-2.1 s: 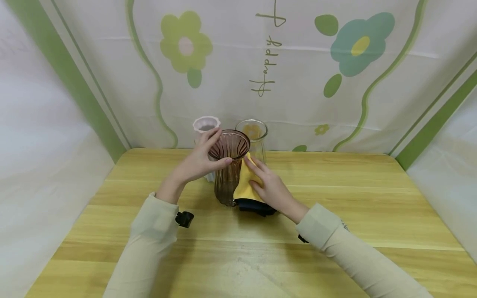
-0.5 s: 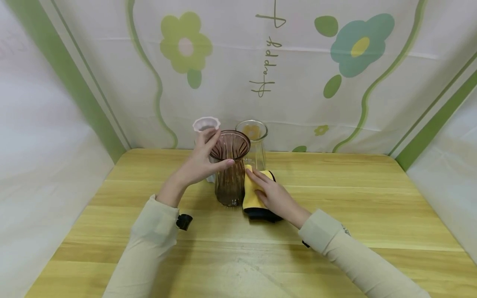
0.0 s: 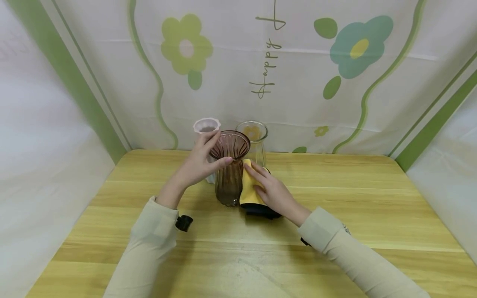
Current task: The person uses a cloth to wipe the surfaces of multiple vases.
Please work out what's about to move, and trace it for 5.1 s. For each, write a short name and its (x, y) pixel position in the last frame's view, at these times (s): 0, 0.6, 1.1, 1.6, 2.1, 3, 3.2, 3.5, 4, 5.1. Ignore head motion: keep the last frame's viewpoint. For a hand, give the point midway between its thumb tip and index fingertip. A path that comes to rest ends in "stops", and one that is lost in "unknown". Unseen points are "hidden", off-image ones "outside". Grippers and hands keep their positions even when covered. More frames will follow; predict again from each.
right hand: (249, 177) (247, 173) (250, 182) (249, 166) (247, 175) (248, 169) (246, 171) (249, 180) (248, 176) (249, 181)

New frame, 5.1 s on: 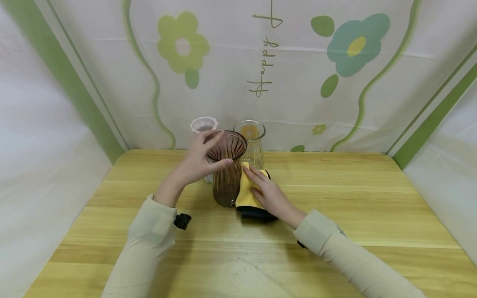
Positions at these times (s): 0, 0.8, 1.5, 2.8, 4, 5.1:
yellow and black cloth: (252, 195) (251, 193) (248, 189) (244, 185) (246, 188) (256, 196)
right hand: (247, 180) (246, 177) (245, 171) (244, 166) (244, 170) (251, 180)

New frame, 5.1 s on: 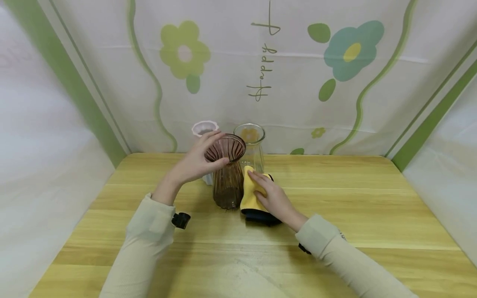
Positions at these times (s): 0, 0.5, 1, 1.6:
yellow and black cloth: (256, 198) (284, 186) (319, 177) (314, 182)
left hand: (225, 145) (197, 128) (181, 133) (177, 141)
right hand: (251, 183) (284, 169) (323, 160) (313, 166)

